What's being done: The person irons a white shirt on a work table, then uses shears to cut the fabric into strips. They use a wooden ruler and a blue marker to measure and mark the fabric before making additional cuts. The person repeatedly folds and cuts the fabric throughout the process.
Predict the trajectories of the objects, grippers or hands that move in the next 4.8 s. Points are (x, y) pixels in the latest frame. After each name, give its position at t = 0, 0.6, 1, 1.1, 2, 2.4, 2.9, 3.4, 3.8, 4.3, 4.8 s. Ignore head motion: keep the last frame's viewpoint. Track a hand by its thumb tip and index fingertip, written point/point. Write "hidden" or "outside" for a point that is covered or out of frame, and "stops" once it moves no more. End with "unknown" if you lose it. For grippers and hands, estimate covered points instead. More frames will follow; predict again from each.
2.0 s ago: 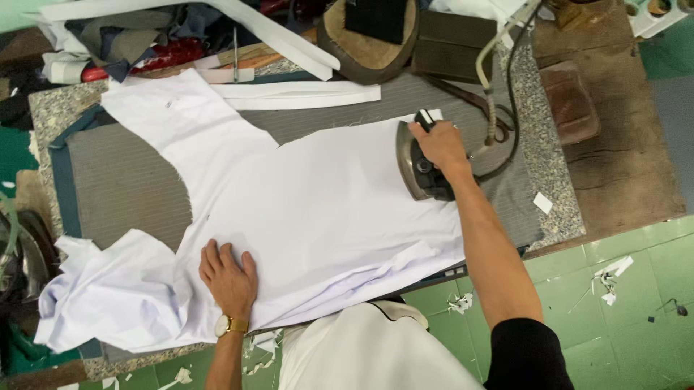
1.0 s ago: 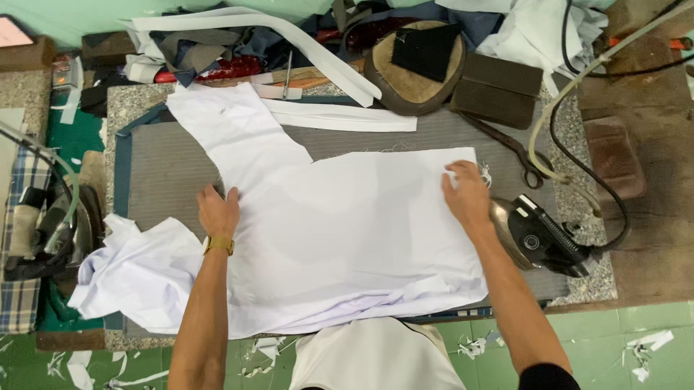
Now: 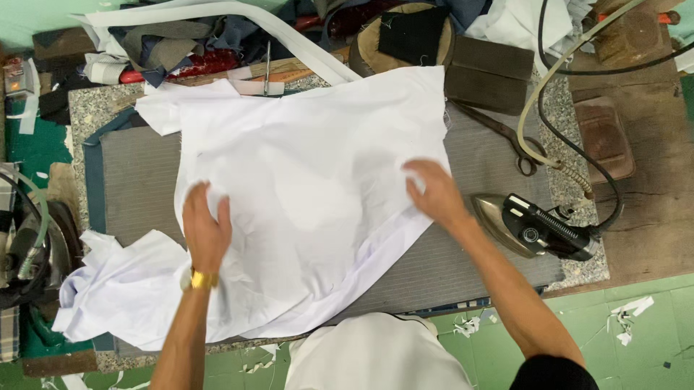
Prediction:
black-handled steam iron: (531, 227) (531, 227) (531, 227) (531, 227) (531, 227) (526, 224) (524, 222) (528, 220) (410, 218) (260, 213) (271, 251)
left hand: (224, 200)/(207, 184) (301, 331)/(314, 315) (241, 259)/(235, 245) (237, 261)/(226, 244) (264, 302)/(234, 268) (315, 239)/(297, 213) (444, 169)/(444, 143) (325, 224)/(304, 204) (251, 233)/(226, 216) (226, 271)/(196, 261) (176, 270)/(161, 261)
right hand: (409, 180)/(402, 167) (418, 267)/(413, 262) (411, 261)/(418, 251) (403, 266)/(411, 247) (441, 303)/(450, 297) (514, 229)/(538, 200) (509, 212)/(516, 202) (504, 206)/(528, 199) (373, 222)/(392, 208) (212, 227)/(232, 214) (226, 274)/(243, 261)

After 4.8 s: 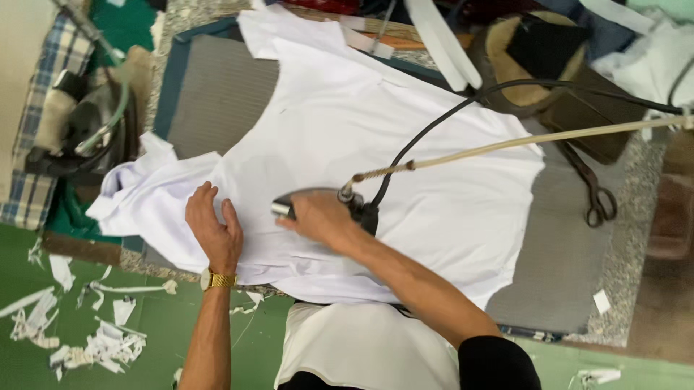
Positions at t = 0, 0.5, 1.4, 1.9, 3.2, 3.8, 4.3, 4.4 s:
black-handled steam iron: (325, 213) (506, 225) (436, 196) (545, 217) (340, 194) (493, 255) (511, 265) (479, 260)
left hand: (226, 200)/(216, 187) (285, 198)/(276, 186) (285, 199)/(276, 187) (285, 199)/(277, 186) (237, 224)/(240, 211) (321, 199)/(319, 190) stops
right hand: (279, 222)/(294, 214) (498, 200)/(508, 209) (404, 171)/(419, 174) (551, 179)/(556, 207) (291, 197)/(309, 191) (465, 233)/(479, 242) (471, 258)/(485, 260) (433, 258)/(446, 257)

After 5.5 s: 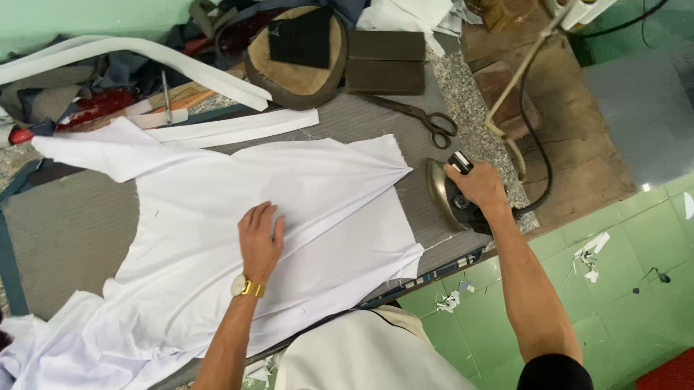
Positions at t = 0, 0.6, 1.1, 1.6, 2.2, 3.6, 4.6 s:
white shirt: (233, 249) (249, 229) (254, 218) (249, 235) (258, 246) outside (200, 264)
black-handled steam iron: (461, 195) (490, 198) (560, 154) (517, 103) (524, 99) stops
left hand: (281, 218)/(276, 208) (351, 167)/(345, 149) (314, 169)/(300, 151) (371, 266)/(353, 248) (363, 314)/(364, 311) outside (296, 353)/(293, 333)
right hand: (443, 166)/(466, 186) (474, 175)/(497, 191) (561, 116)/(577, 146) (509, 73)/(528, 95) (394, 172)/(394, 165) (131, 71)/(136, 70) (327, 155)/(339, 159)

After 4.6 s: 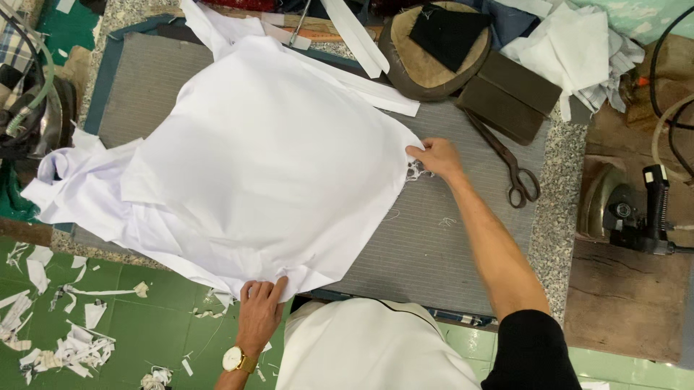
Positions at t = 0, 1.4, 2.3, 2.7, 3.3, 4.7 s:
white shirt: (249, 173) (277, 177) (277, 177) (277, 177) (261, 180) (261, 178)
large dark metal shears: (505, 156) (505, 156) (505, 156) (505, 156) (505, 156) (446, 264)
left hand: (276, 298)/(284, 280) (281, 217)/(269, 194) (265, 198)/(251, 179) (294, 184)/(282, 158) (279, 166)/(267, 139) (366, 283)/(367, 279)
right hand: (406, 148)/(415, 157) (453, 183)/(456, 172) (409, 212)/(420, 194) (393, 248)/(407, 223) (436, 201)/(441, 188) (439, 284)/(419, 297)

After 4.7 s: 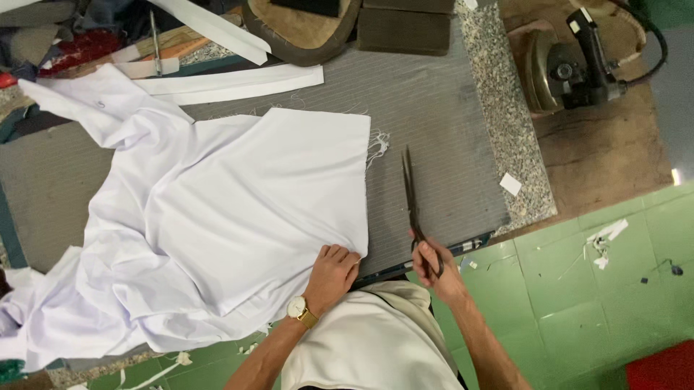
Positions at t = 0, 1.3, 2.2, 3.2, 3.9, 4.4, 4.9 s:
white shirt: (206, 222) (197, 229) (197, 229) (232, 241) (208, 233) (176, 250) (192, 247)
large dark metal shears: (414, 217) (361, 233) (445, 131) (449, 119) stops
left hand: (359, 264)/(358, 260) (338, 275)/(342, 272) (360, 267)/(364, 263) (300, 279)/(311, 276) (169, 243)/(143, 237) (131, 282)/(99, 280) (144, 213)/(122, 206)
right hand: (420, 235)/(409, 256) (354, 234)/(355, 257) (441, 159)/(452, 145) (419, 193)/(417, 178) (147, 125)/(133, 101) (115, 74)/(98, 45) (214, 160)/(203, 156)

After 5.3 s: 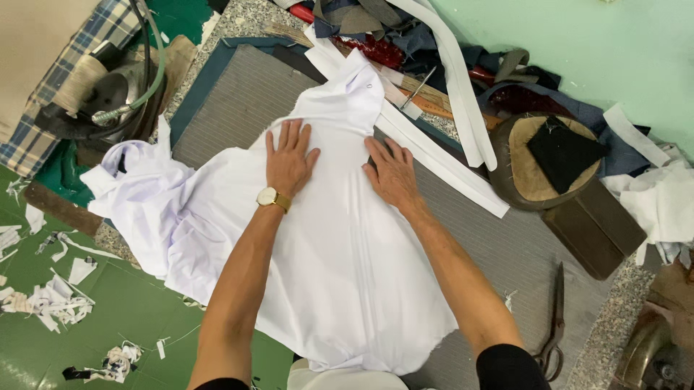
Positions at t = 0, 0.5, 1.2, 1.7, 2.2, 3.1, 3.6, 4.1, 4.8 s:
white shirt: (304, 222) (289, 227) stops
large dark metal shears: (557, 325) (557, 325) (557, 325) (557, 325) (557, 325) (551, 319) (556, 350) (511, 345) (510, 327)
left hand: (319, 147)/(308, 126) (256, 203)/(237, 180) (327, 162)/(315, 136) (365, 267)/(360, 235) (407, 352)/(405, 317) outside (448, 373)/(444, 348) (437, 367)/(437, 342) (433, 362)/(437, 342)
right hand: (366, 164)/(365, 142) (391, 232)/(391, 213) (411, 306)/(425, 283) (427, 307)/(442, 282) (431, 323)/(449, 290) (530, 358)/(542, 342) (553, 389)/(551, 357) (528, 381)/(521, 356) (525, 363)/(520, 337)

